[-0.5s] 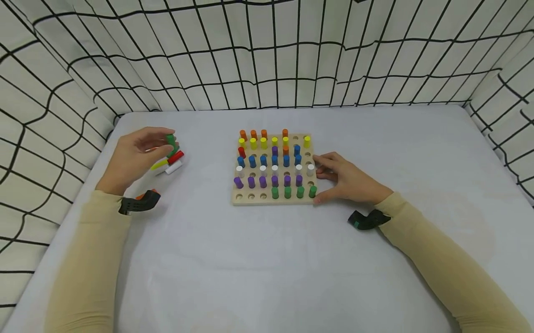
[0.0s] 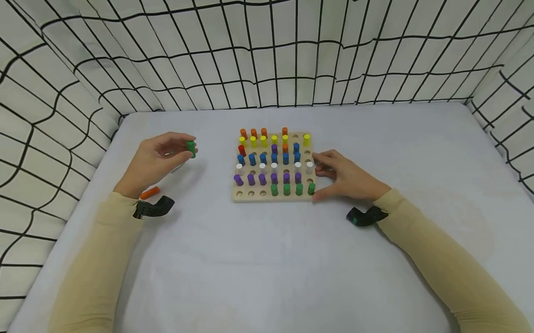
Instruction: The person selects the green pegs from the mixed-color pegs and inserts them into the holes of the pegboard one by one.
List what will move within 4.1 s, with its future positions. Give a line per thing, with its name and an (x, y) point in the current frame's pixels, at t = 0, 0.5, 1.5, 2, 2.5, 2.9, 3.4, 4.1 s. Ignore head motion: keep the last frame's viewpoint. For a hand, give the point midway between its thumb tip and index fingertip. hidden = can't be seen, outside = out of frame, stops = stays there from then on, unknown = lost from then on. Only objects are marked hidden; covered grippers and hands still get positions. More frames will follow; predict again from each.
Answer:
green peg: (191, 149) (213, 156) (242, 174) (252, 185) (260, 190) stops
left hand: (184, 147) (205, 154) (233, 173) (243, 185) (251, 191) stops

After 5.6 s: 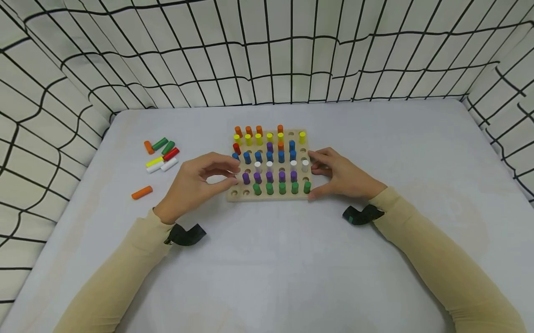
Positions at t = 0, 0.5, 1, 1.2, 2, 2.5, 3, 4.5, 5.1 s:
green peg: (168, 148) (168, 148) (168, 148) (168, 148) (168, 148) (168, 148) (168, 148) (174, 146) (174, 137)
left hand: (226, 176) (202, 155) (178, 136) (168, 130) (156, 129) (158, 134) (160, 138) (169, 146) (170, 138)

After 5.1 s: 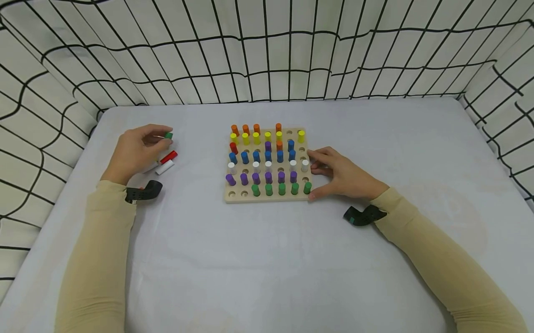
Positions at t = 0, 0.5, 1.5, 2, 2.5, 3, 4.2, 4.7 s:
green peg: (168, 137) (172, 135) (190, 141) (204, 156) (219, 171) (229, 182) (244, 191) (244, 190)
left hand: (162, 137) (165, 132) (182, 138) (195, 153) (211, 168) (220, 181) (235, 193) (236, 192)

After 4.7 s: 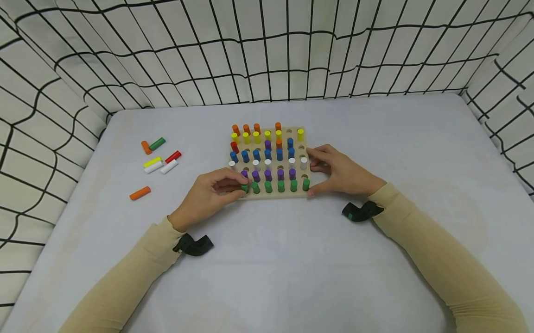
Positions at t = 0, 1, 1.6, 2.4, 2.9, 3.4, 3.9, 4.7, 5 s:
left hand: (236, 189) (234, 188) (221, 179) (194, 146) (166, 132) (152, 131) (143, 127) (152, 135) (153, 137)

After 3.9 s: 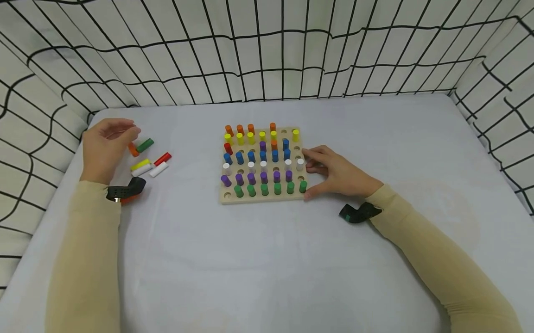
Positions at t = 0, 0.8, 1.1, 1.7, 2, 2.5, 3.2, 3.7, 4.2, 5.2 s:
green peg: (145, 145) (145, 145) (145, 145) (154, 144) (155, 145) (156, 144) (155, 142) (156, 139) (159, 133) (168, 135)
left hand: (129, 128) (139, 136) (140, 138) (146, 142) (149, 144) (151, 144) (151, 142) (150, 139) (153, 133) (162, 136)

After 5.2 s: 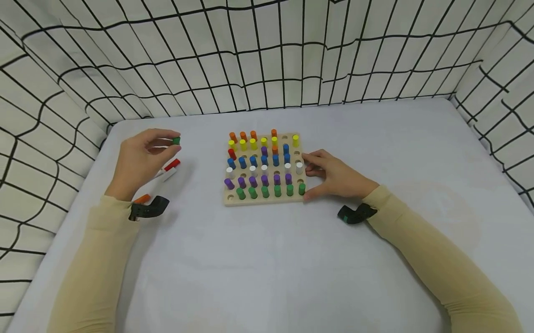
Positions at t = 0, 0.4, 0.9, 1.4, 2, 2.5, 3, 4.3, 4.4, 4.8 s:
green peg: (176, 141) (183, 151) (201, 165) (216, 179) (230, 189) (230, 188) (229, 189) (229, 192) stops
left hand: (172, 142) (178, 153) (196, 168) (208, 182) (221, 193) stops

